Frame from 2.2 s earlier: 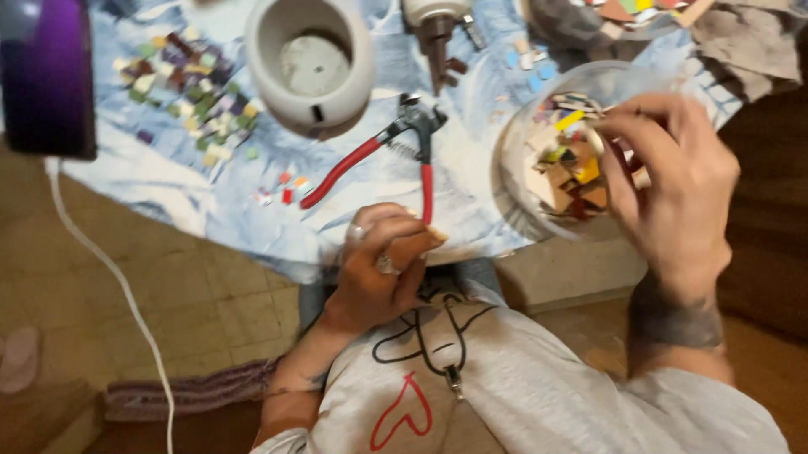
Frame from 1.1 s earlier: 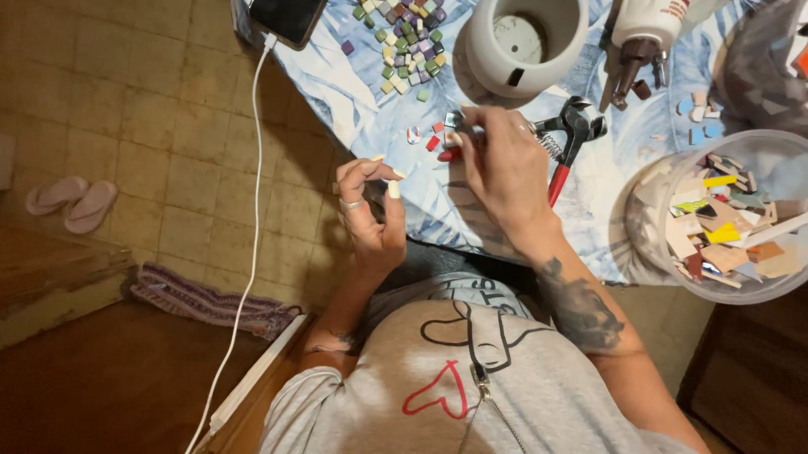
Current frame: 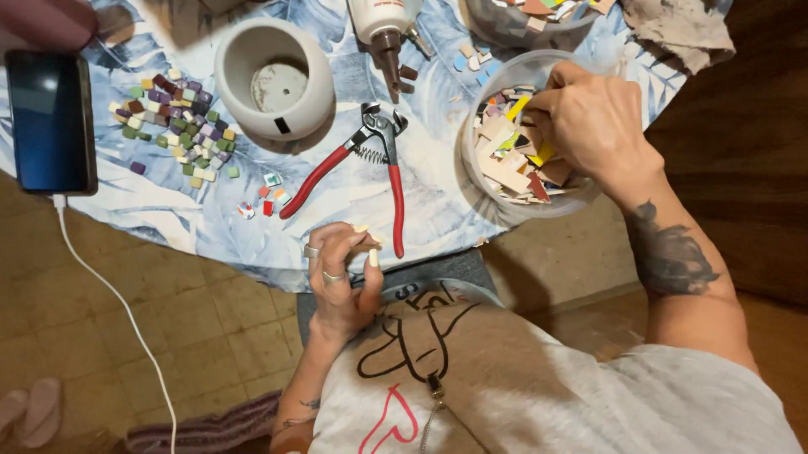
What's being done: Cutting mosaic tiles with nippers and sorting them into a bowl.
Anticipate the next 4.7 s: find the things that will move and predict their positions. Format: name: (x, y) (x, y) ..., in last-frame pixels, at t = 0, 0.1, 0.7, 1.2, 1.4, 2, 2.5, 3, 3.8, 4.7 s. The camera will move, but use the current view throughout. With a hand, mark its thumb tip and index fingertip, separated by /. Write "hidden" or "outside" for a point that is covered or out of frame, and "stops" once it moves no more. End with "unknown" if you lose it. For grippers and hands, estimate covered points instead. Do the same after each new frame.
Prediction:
clear plastic bowl of tile scraps: (537, 135) (537, 135) (537, 135) (537, 135) (537, 135) (537, 135) (539, 142) (549, 159) (552, 158) (556, 157)
small white square tile: hidden hidden (505, 152) (419, 187) (432, 190) hidden hidden hidden hidden hidden
left hand: (365, 255)/(362, 239) (364, 255)/(361, 237) (429, 248)/(430, 193) (409, 226)/(419, 173) (414, 229)/(431, 182) (501, 215)/(498, 191) (497, 224)/(494, 204) (496, 232)/(485, 226) (499, 229)/(482, 229) (515, 224)/(496, 212)
right hand: (534, 106)/(529, 101) (528, 109)/(534, 107) (513, 156)/(528, 156) (453, 199)/(451, 202) (461, 202)/(464, 186) (589, 162)/(596, 150) (591, 133)/(576, 106) (536, 168)/(548, 145) (555, 206)/(547, 212) (548, 198)/(546, 192)

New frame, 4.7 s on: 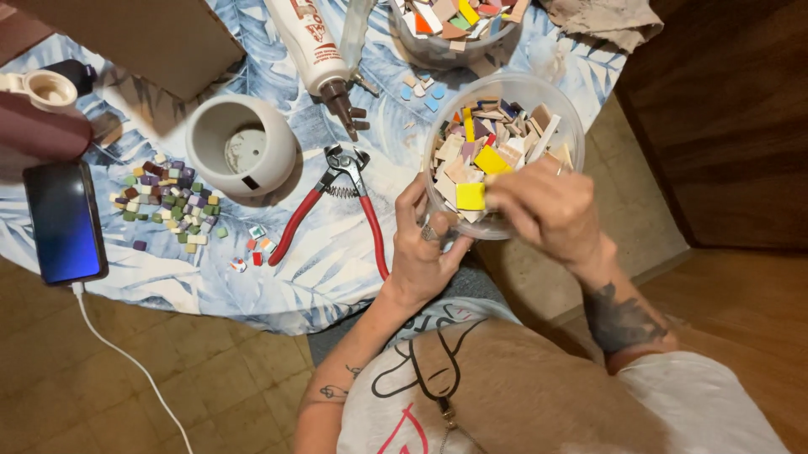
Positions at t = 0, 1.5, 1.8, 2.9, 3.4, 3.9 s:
red-handled tile nippers: (340, 184) (340, 184) (340, 184) (359, 192) (348, 253) (484, 210)
narrow yellow tile strip: (468, 125) hidden (404, 250) (297, 267) (277, 279) (361, 210)
left hand: (474, 225)/(451, 218) (457, 237)/(441, 197) (377, 273)/(385, 240) (272, 297)/(269, 273) (253, 303)/(253, 287) (325, 241)/(336, 226)
right hand: (492, 195)/(491, 190) (483, 116)/(499, 113) (398, 261)/(385, 246) (389, 244)/(391, 206) (309, 296)/(292, 277) (517, 222)/(482, 197)

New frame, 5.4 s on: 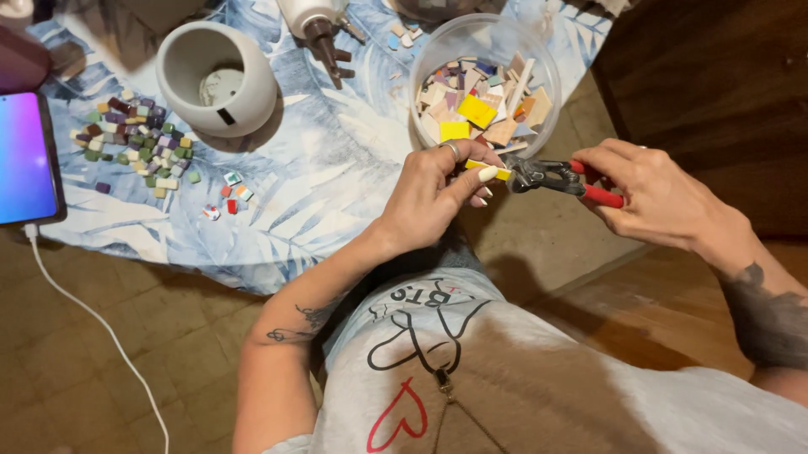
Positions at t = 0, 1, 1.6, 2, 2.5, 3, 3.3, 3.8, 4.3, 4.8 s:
red-handled tile nippers: (562, 179) (600, 226) (594, 225) (591, 225) (588, 226) (588, 228) (584, 202) (346, 88) (298, 120) (298, 128)
narrow yellow tile strip: (490, 170) (541, 213) (539, 210) (538, 211) (536, 212) (533, 214) (502, 198) (264, 159) (217, 174) (217, 176)
left hand: (486, 170)/(497, 167) (541, 211)/(548, 213) (540, 209)/(547, 211) (541, 209)/(547, 211) (537, 210)/(545, 213) (533, 212)/(542, 213) (493, 198)/(512, 193) (238, 170)/(244, 158) (201, 183)/(200, 174) (201, 182)/(202, 175)
right hand: (597, 194)/(573, 165) (628, 244)/(612, 230) (623, 243)/(602, 215) (617, 246)/(596, 213) (613, 243)/(595, 225) (611, 245)/(594, 224) (616, 218)/(592, 188) (386, 94)/(358, 67) (332, 112)/(304, 91) (329, 122)/(316, 103)

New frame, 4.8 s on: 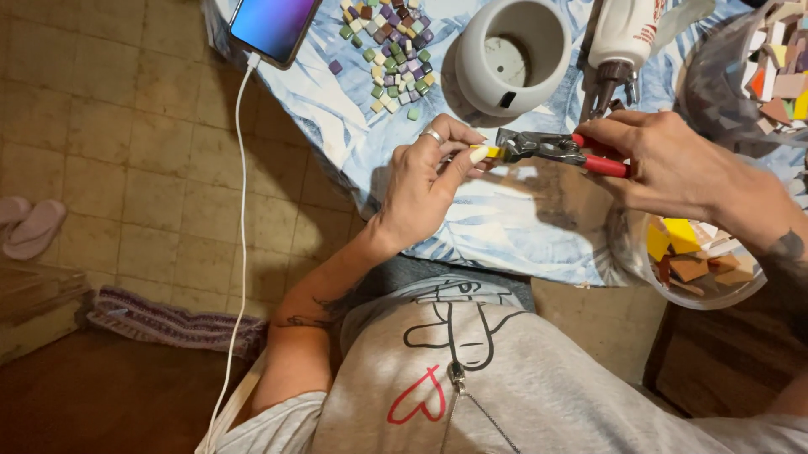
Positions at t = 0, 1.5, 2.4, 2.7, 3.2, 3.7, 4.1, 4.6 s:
red-handled tile nippers: (558, 149) (681, 251) (715, 310) (687, 297) (704, 318) (748, 247) (742, 236) (732, 224)
narrow yellow tile strip: (485, 151) hidden (503, 182) stops
small yellow square tile piece: hidden (551, 178) (608, 245) (600, 256) (624, 281) (614, 242) (607, 212) (597, 177)
left hand: (474, 149)/(477, 144) (560, 190)/(583, 164) (619, 253)/(613, 224) (612, 260)/(615, 218) (661, 288)/(644, 289) (671, 222)/(625, 239) (639, 190)/(642, 186) (618, 153)/(627, 175)
right hand: (593, 166)/(581, 135) (625, 271)/(606, 245) (617, 270)/(664, 271) (611, 267)/(644, 269) (632, 289)/(666, 287) (728, 261)/(745, 227) (709, 244)/(711, 231) (699, 243)/(699, 225)

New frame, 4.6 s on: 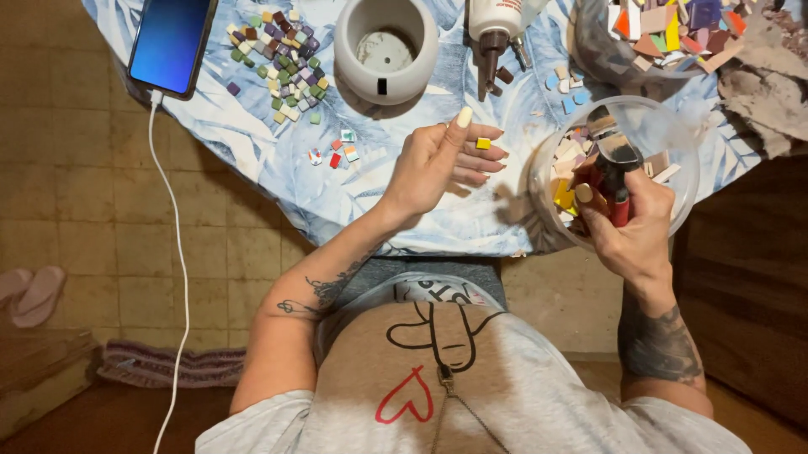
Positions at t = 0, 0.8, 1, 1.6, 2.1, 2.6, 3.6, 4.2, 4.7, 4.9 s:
red-handled tile nippers: (609, 164) (652, 198) (656, 239) (714, 299) (761, 297) (723, 220) (665, 91) (658, 99) (674, 108) (672, 105)
clear plastic bowl of tile scraps: (617, 173) (617, 173) (617, 173) (617, 173) (617, 173) (580, 187) (509, 177) (505, 184) stops
small yellow square tile piece: (484, 144) hidden hidden (345, 166) stops
left hand: (464, 114)/(500, 136) (373, 182)/(381, 175) (341, 179)/(336, 180) (437, 169)/(427, 164) (601, 194)/(604, 142) (520, 206)/(532, 167) (511, 208)/(522, 180) (527, 194)/(538, 146) (542, 201)/(537, 137) (501, 225)/(526, 180)
right hand: (582, 188)/(583, 171) (612, 199)/(612, 184) (641, 234)/(628, 212) (698, 319)/(668, 295) (725, 317)/(707, 288) (636, 221)/(662, 199) (590, 137)/(614, 106) (585, 138)/(600, 107) (596, 156)/(602, 118) (594, 145)/(606, 111)

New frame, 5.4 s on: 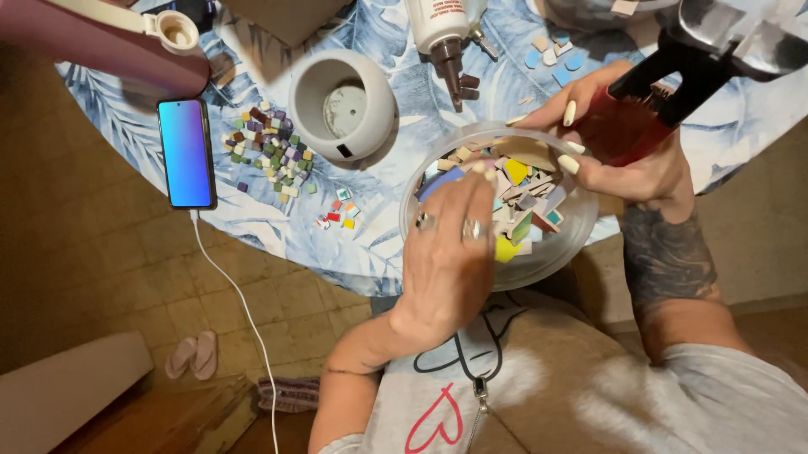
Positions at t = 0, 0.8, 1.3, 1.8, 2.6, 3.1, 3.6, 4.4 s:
red-handled tile nippers: (667, 86) (656, 96) (655, 97) (654, 104) (651, 102) (650, 100) (649, 95) (657, 124)
left hand: (467, 217)/(487, 175) (481, 183)/(488, 171) (464, 239)/(479, 216) (464, 196)/(474, 154) (457, 206)/(470, 165) (497, 232)/(486, 232) (479, 242)/(485, 230) (524, 233)/(477, 167)
right hand: (575, 164)/(571, 112) (573, 164)/(571, 121) (571, 161)/(570, 117) (577, 168)/(570, 122) (577, 160)/(571, 118) (577, 162)/(568, 116) (569, 159)/(566, 114) (580, 183)/(575, 129)

